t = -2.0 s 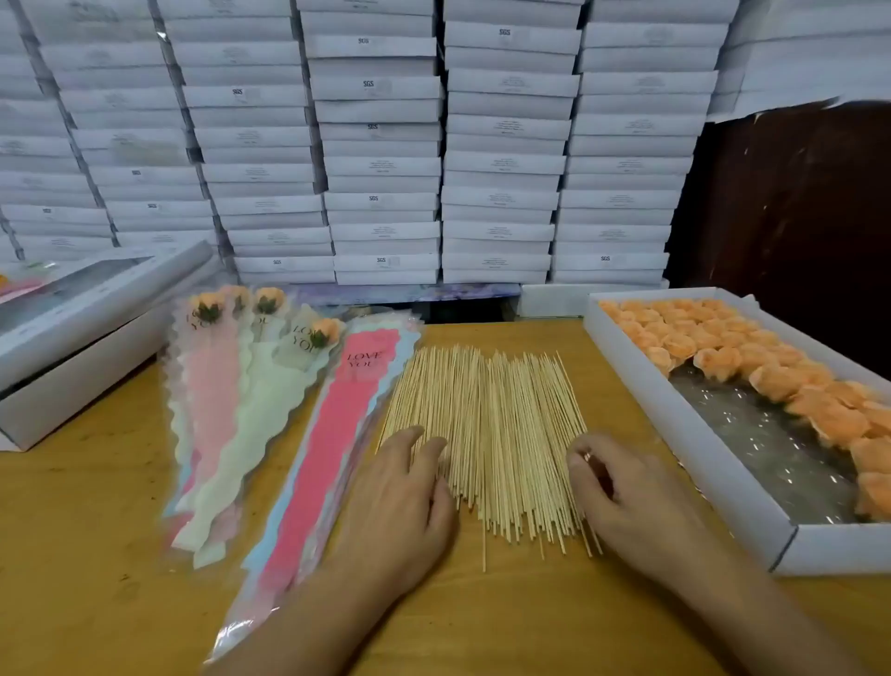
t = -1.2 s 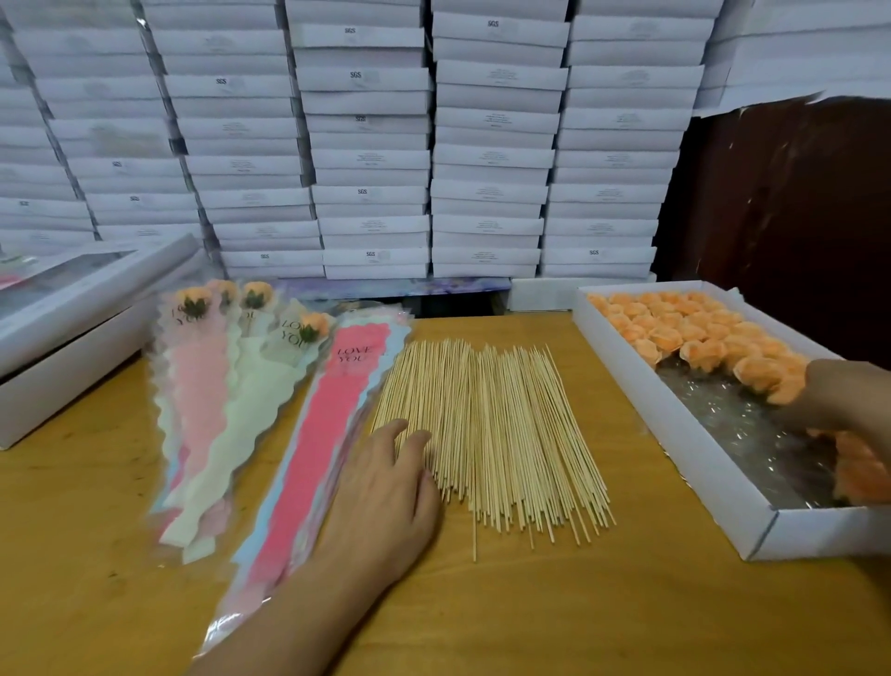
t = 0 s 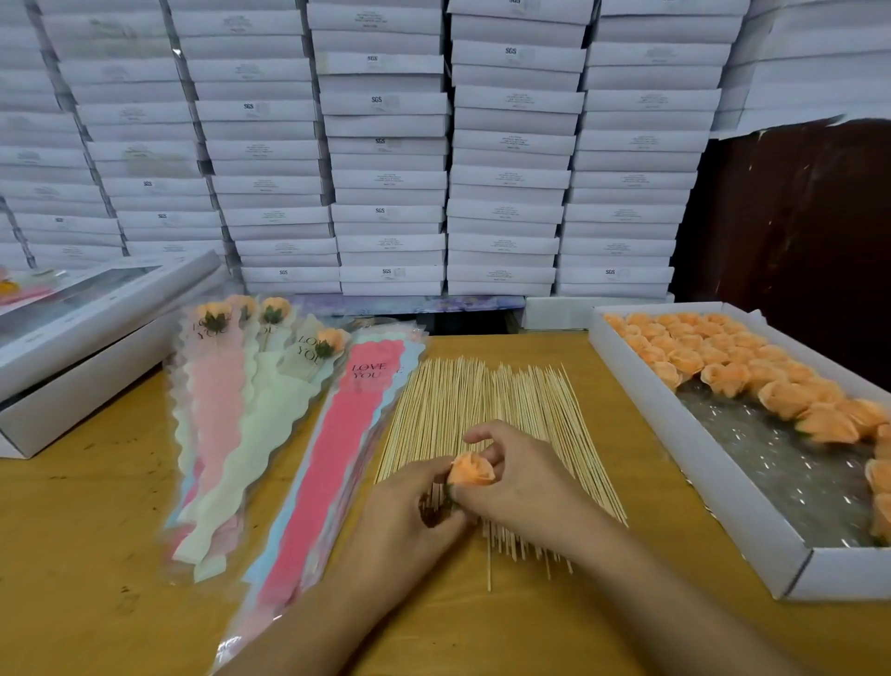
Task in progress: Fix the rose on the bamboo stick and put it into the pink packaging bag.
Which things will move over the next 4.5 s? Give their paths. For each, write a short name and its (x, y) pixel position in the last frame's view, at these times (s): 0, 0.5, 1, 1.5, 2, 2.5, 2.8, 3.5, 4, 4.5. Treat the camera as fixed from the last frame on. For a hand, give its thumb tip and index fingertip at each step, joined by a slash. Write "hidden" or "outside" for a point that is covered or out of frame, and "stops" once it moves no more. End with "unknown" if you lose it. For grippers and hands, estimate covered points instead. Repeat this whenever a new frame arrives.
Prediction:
peach artificial rose: (471, 471) (443, 462) (433, 451) (412, 436) (384, 422) (365, 421) (365, 421) (364, 423) (362, 424) (351, 425)
thin bamboo stick: hidden hidden hidden (573, 468) (548, 463) (544, 480) (546, 483) (546, 486) (542, 487) (535, 480)
left hand: (469, 508)/(465, 452) (461, 487)/(450, 448) (453, 474)/(439, 443) (436, 459)/(424, 437) (398, 433)/(401, 432) (379, 430)/(387, 425) (380, 430)/(387, 423) (379, 431)/(388, 424) (377, 431)/(387, 425) (369, 429)/(378, 422)
right hand: (450, 487)/(456, 436) (491, 415)/(497, 412) (547, 454)/(577, 460) (564, 451)/(589, 476) (546, 464)/(546, 477) (538, 480)/(542, 496) (540, 483)/(547, 498) (540, 485)/(549, 500) (536, 487)/(542, 504) (519, 476)/(515, 487)

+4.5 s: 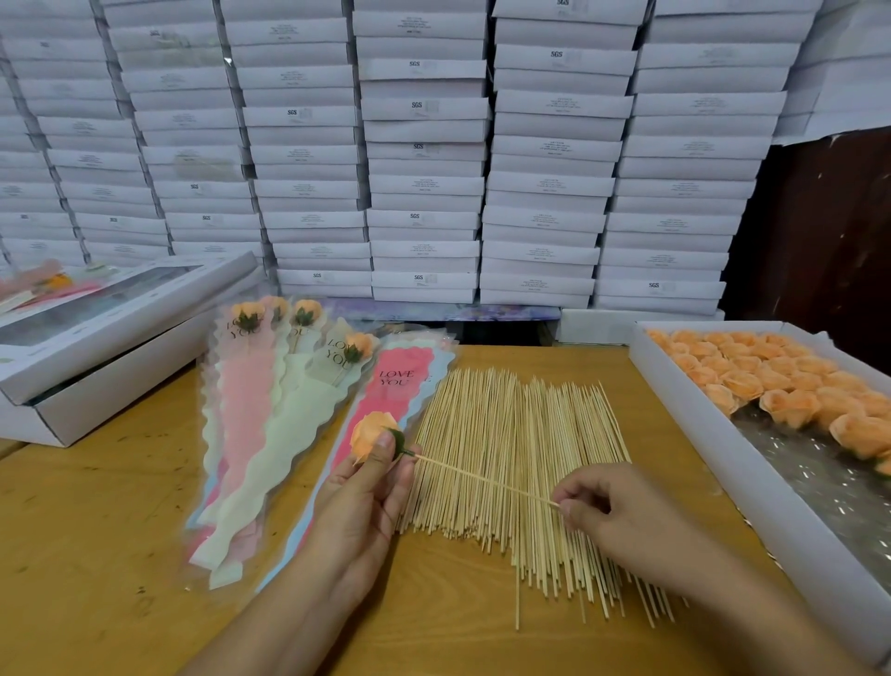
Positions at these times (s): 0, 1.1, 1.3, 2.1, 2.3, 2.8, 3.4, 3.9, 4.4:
peach artificial rose: (376, 438) (375, 440) (375, 441) (387, 431) (392, 432) (499, 314) (558, 291) stops
thin bamboo stick: (571, 509) (568, 508) (572, 501) (571, 539) (551, 574) (566, 488) (586, 467) stops
pink LOVE YOU packaging bag: (345, 452) (345, 452) (345, 452) (345, 452) (345, 452) (345, 452) (341, 478) (329, 468) (322, 474)
left hand: (394, 440)/(404, 433) (392, 444)/(396, 434) (394, 445)/(402, 436) (403, 438)/(416, 429) (404, 438)/(416, 434) (412, 436)/(410, 427) (376, 439)/(335, 442) (340, 433)/(324, 439) (320, 439)/(323, 443)
right hand: (554, 503)/(549, 515) (547, 495)/(557, 525) (547, 498)/(559, 512) (550, 525)/(556, 558) (561, 594)/(545, 599) (564, 523)/(546, 503) (577, 482)/(558, 469) stops

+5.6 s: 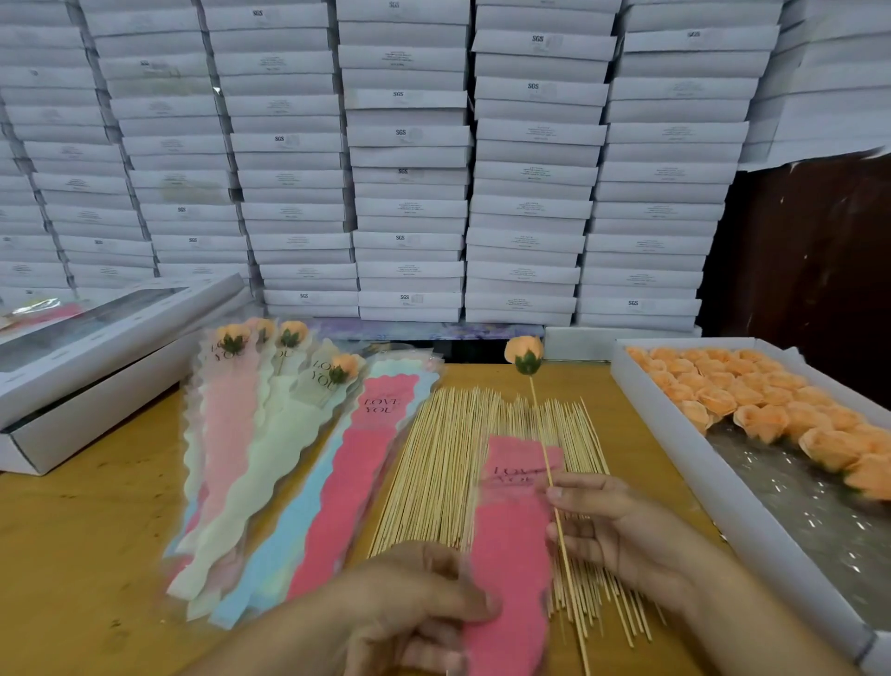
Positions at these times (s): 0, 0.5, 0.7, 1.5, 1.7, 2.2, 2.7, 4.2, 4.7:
peach artificial rose: (523, 354) (469, 360) (444, 374) (504, 342) (505, 340) (529, 327) (600, 207) (515, 275) (516, 298)
thin bamboo stick: (557, 516) (535, 516) (523, 528) (547, 518) (547, 517) (558, 503) (564, 366) (498, 440) (499, 465)
pink LOVE YOU packaging bag: (508, 599) (497, 610) (483, 601) (492, 631) (488, 636) (469, 645) (466, 655) (488, 655) (483, 655)
left hand: (505, 622)/(494, 612) (480, 493)/(490, 500) (454, 467)/(456, 472) (477, 493)/(484, 494) (480, 502)/(484, 498) (496, 531)/(475, 494) (493, 546)/(475, 501) (493, 523)/(482, 499) (495, 542)/(484, 507)
right hand: (544, 512)/(525, 498) (530, 545)/(514, 536) (521, 566)/(503, 556) (534, 519)/(518, 508) (532, 516)/(517, 508) (546, 490)/(531, 478) (557, 348)/(556, 343) (486, 429)/(486, 419) (492, 416)/(486, 420)

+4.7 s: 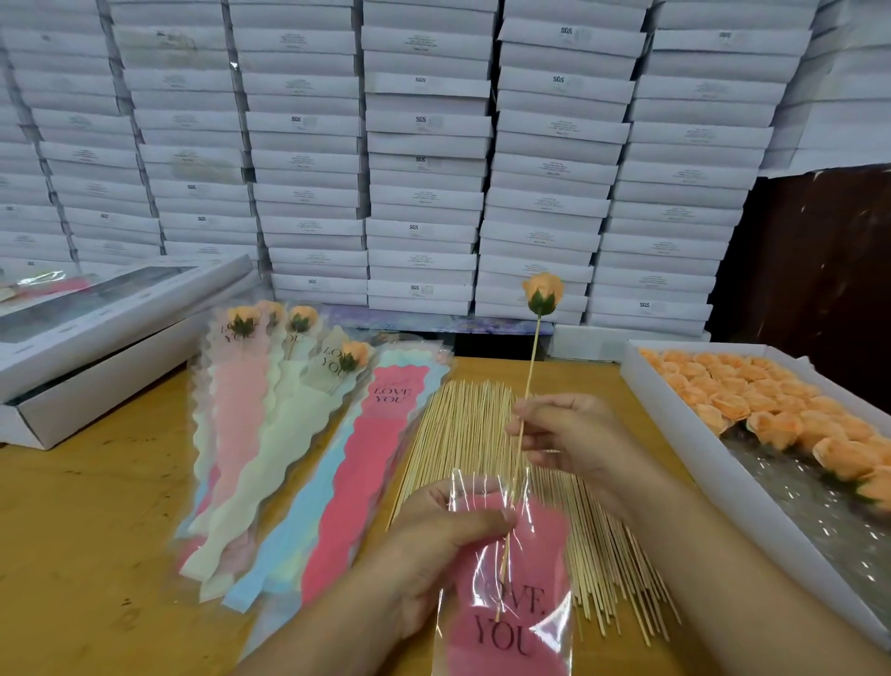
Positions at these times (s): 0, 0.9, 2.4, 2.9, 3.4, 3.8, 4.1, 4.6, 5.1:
peach artificial rose: (543, 293) (539, 354) (519, 428) (504, 468) (500, 477) (490, 500) (496, 515) (494, 548) (489, 549)
thin bamboo stick: (518, 460) (519, 523) (514, 573) (502, 593) (493, 596) (486, 597) (482, 603) (477, 611) (471, 618)
pink LOVE YOU packaging bag: (504, 648) (512, 633) (514, 613) (502, 618) (499, 615) (497, 607) (494, 611) (499, 615) (495, 620)
left hand: (514, 536)/(502, 501) (531, 555)/(521, 509) (524, 556)/(523, 522) (516, 539)/(510, 503) (511, 508)/(517, 495) (507, 515)/(514, 501) (508, 523)/(501, 493) (520, 535)/(507, 497) (507, 512)/(507, 491)
right hand: (513, 410)/(507, 414) (524, 404)/(516, 416) (534, 402)/(527, 384) (513, 449)/(500, 442) (518, 438)/(494, 451) (530, 428)/(486, 453) (529, 445)/(489, 458) (511, 465)/(480, 458) (504, 481)/(484, 463)

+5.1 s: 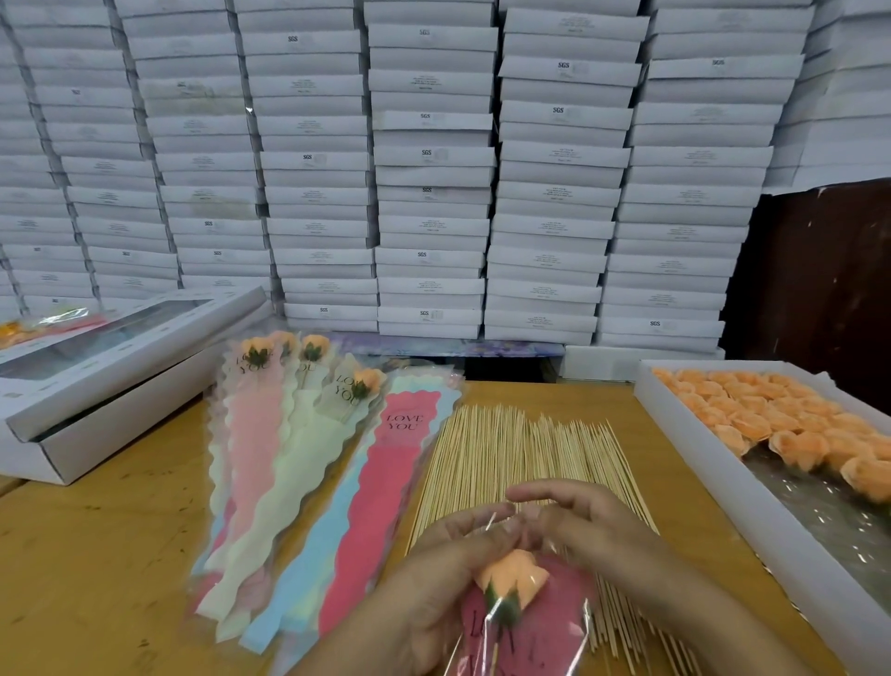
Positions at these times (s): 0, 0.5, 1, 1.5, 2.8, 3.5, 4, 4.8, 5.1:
peach artificial rose: (510, 583) (449, 510) (460, 506) (537, 425) (523, 350) (245, 283) (213, 371) (209, 382) (209, 382)
thin bamboo stick: (494, 658) (492, 624) (507, 624) (537, 521) (530, 419) hidden hidden hidden hidden
pink LOVE YOU packaging bag: (519, 659) (510, 639) (525, 642) (542, 587) (537, 515) (219, 417) (148, 479) (133, 494) (133, 494)
left hand: (526, 543)/(525, 521) (453, 470)/(459, 468) (460, 485)/(475, 488) (543, 559)/(536, 546) (558, 603)/(562, 587) (221, 440)/(226, 425) (150, 497)/(129, 490) (502, 501)/(484, 449) (569, 602)/(548, 535)
right hand: (522, 511)/(501, 492) (473, 577)/(459, 561) (491, 610)/(471, 577) (524, 523)/(513, 507) (552, 471)/(528, 481) (571, 466)/(545, 474) (565, 471)/(541, 480) (565, 476)/(541, 482) (568, 481)/(547, 480)

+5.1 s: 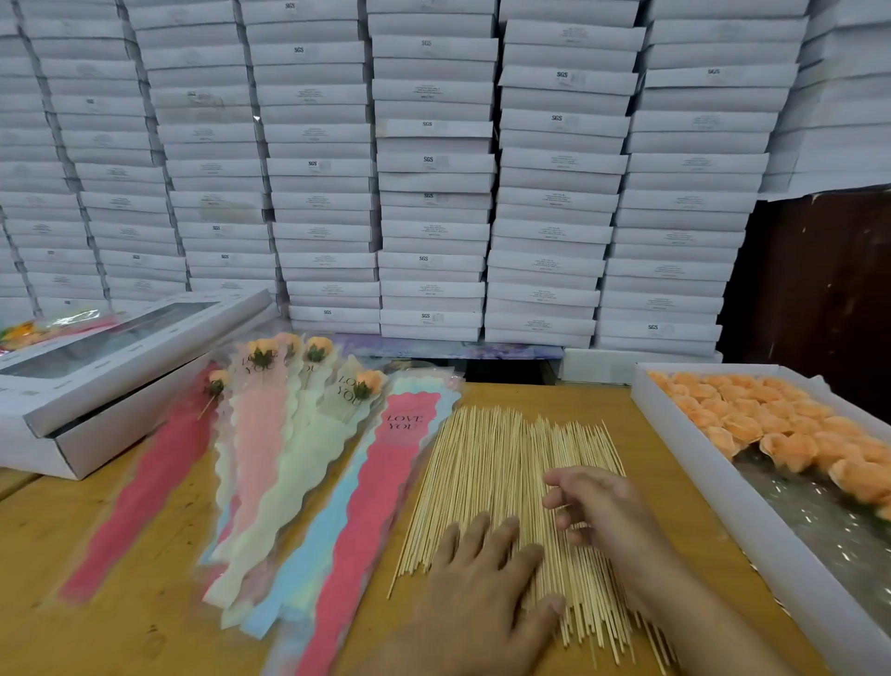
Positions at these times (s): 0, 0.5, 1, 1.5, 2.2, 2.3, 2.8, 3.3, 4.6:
peach artificial rose: (720, 440) (720, 440) (720, 440) (718, 439) (636, 403) (583, 447) (484, 504) (475, 497) (386, 451)
left hand: (558, 595)/(540, 531) (547, 582)/(538, 527) (549, 585)/(539, 531) (547, 585)/(539, 532) (533, 549)/(529, 505) (532, 541)/(516, 484) (511, 516)/(506, 513) (499, 506)/(490, 512) (413, 449)/(424, 451)
right hand: (560, 479)/(540, 478) (700, 403)/(685, 390) (744, 435)/(719, 422) (719, 451)/(719, 441) (648, 401)/(638, 396) (591, 445)/(585, 440) (527, 464)/(519, 477) (545, 516)/(579, 541) (581, 502)/(566, 505)

